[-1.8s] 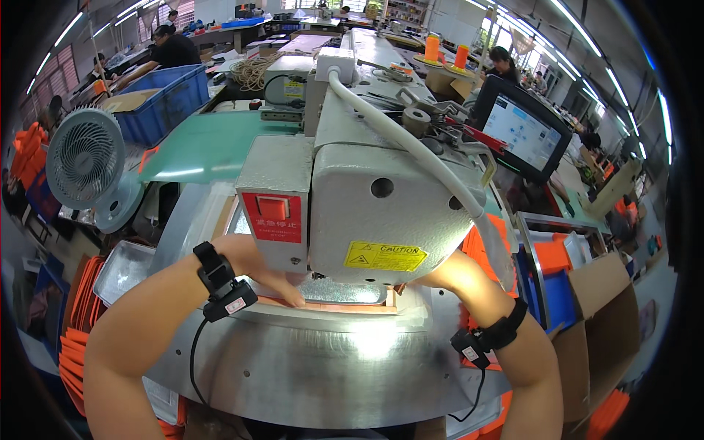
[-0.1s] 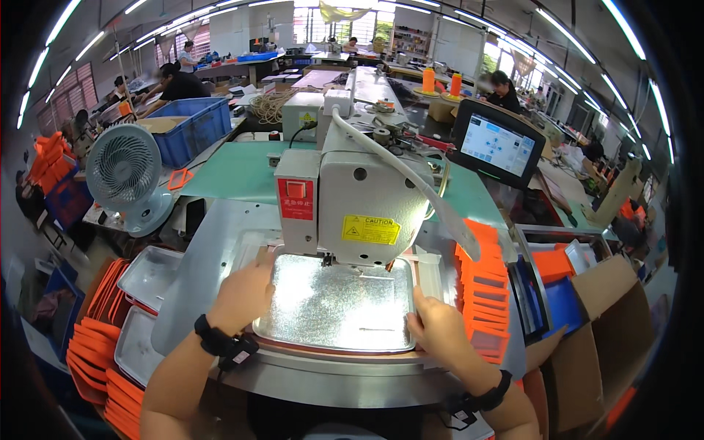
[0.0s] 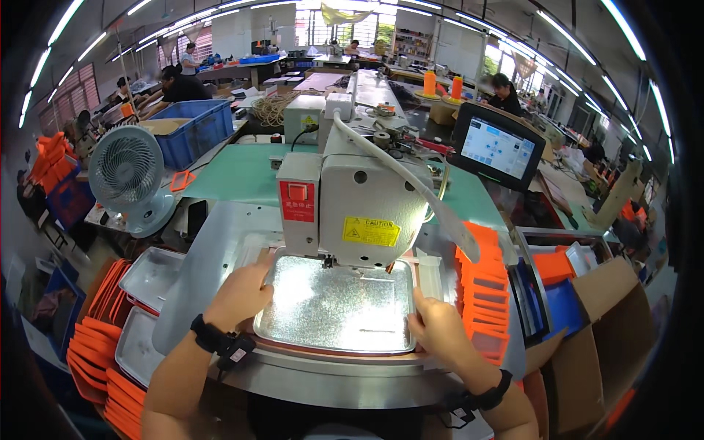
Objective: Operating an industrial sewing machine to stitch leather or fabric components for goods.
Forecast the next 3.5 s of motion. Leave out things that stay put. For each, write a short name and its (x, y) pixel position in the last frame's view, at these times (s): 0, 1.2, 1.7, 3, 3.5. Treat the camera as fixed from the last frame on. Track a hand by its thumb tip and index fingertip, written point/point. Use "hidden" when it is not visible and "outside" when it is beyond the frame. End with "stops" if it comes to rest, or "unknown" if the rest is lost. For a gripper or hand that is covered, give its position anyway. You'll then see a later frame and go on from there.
orange case shell with silver lining: (337, 304) (169, 312) (199, 251) (152, 269) (133, 297)
left hand: (266, 287)/(272, 253) (169, 355)/(172, 335) (197, 313)/(190, 284) (178, 312)/(174, 297) (184, 307)/(215, 283)
right hand: (409, 320)/(417, 297) (327, 336)/(321, 321) (396, 268)/(397, 270) (364, 334)/(355, 321) (365, 329)/(357, 319)

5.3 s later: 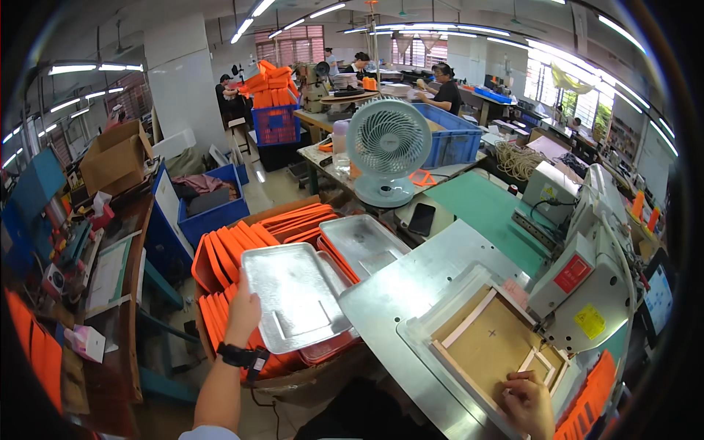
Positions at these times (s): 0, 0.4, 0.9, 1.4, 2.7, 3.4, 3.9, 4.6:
orange case shell with silver lining: (295, 295) (331, 280) stops
orange-edged clear window patch: outside outside outside outside (531, 388) (523, 386) (519, 390) (523, 385)
left hand: (254, 293)/(240, 264) (288, 307)/(279, 282) (481, 404)/(519, 382) (463, 330)/(489, 308) (487, 381)/(517, 364) (491, 383)/(523, 370) (493, 383)/(520, 370) (479, 389)/(507, 399)
right hand: (509, 394)/(507, 384) (496, 407)/(498, 391) outside outside (528, 416)/(529, 397) (521, 414)/(524, 398) (536, 399)/(542, 378) (519, 414)/(541, 382)

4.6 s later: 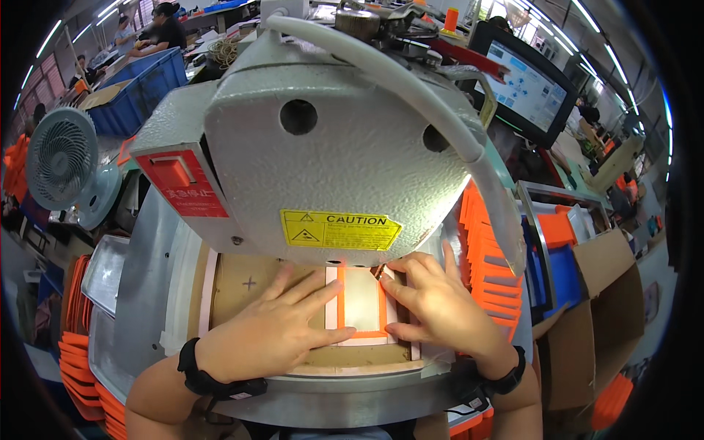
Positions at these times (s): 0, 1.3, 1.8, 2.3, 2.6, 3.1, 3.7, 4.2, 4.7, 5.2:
orange case shell with silver lining: hidden hidden hidden (463, 390) (470, 389) (538, 400) (424, 410) (313, 357) (314, 286) (312, 296)
left hand: (305, 345)/(352, 333) (315, 349)/(350, 331) (303, 341)/(343, 325) (292, 330)/(317, 312) (260, 327)/(282, 311) (272, 351)/(297, 334) outside (201, 380)/(202, 384) (217, 320)/(219, 317) (247, 358)/(263, 339)
right hand: (390, 332)/(386, 278) (388, 338)/(392, 298) (452, 325)/(455, 290) (462, 419)/(462, 424) (457, 416)/(452, 422) (506, 412)/(498, 408) (481, 400)/(476, 401) (434, 412)/(436, 391) (424, 341)/(426, 326) (414, 352)/(410, 345)

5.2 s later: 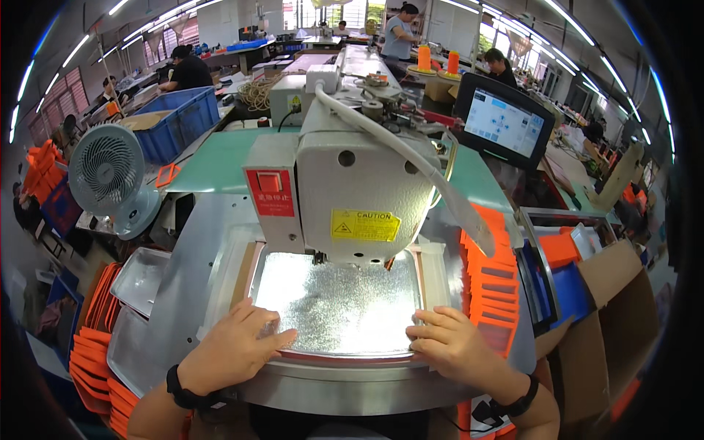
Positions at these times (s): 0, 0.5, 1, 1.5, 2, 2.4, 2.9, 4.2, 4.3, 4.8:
orange case shell with silver lining: (336, 301) (335, 302) (334, 301) (339, 297) (343, 303) (339, 297) (332, 304) (318, 304) (313, 303) (304, 289)
left hand: (275, 354)/(292, 336) (283, 363)/(291, 337) (297, 344)/(326, 289) (325, 355)/(353, 311) (317, 358)/(342, 312) (328, 358)/(348, 307) (345, 362)/(361, 316) (333, 364)/(354, 317) (326, 363)/(347, 316) (311, 345)/(334, 301)
right hand: (423, 351)/(418, 344) (412, 359)/(415, 347) (405, 360)/(414, 348) (412, 353)/(415, 341) (412, 296)/(412, 291) (407, 331)/(415, 305) (417, 333)/(416, 276) (407, 343)/(405, 282) (399, 343)/(401, 283) (386, 328)/(395, 282)

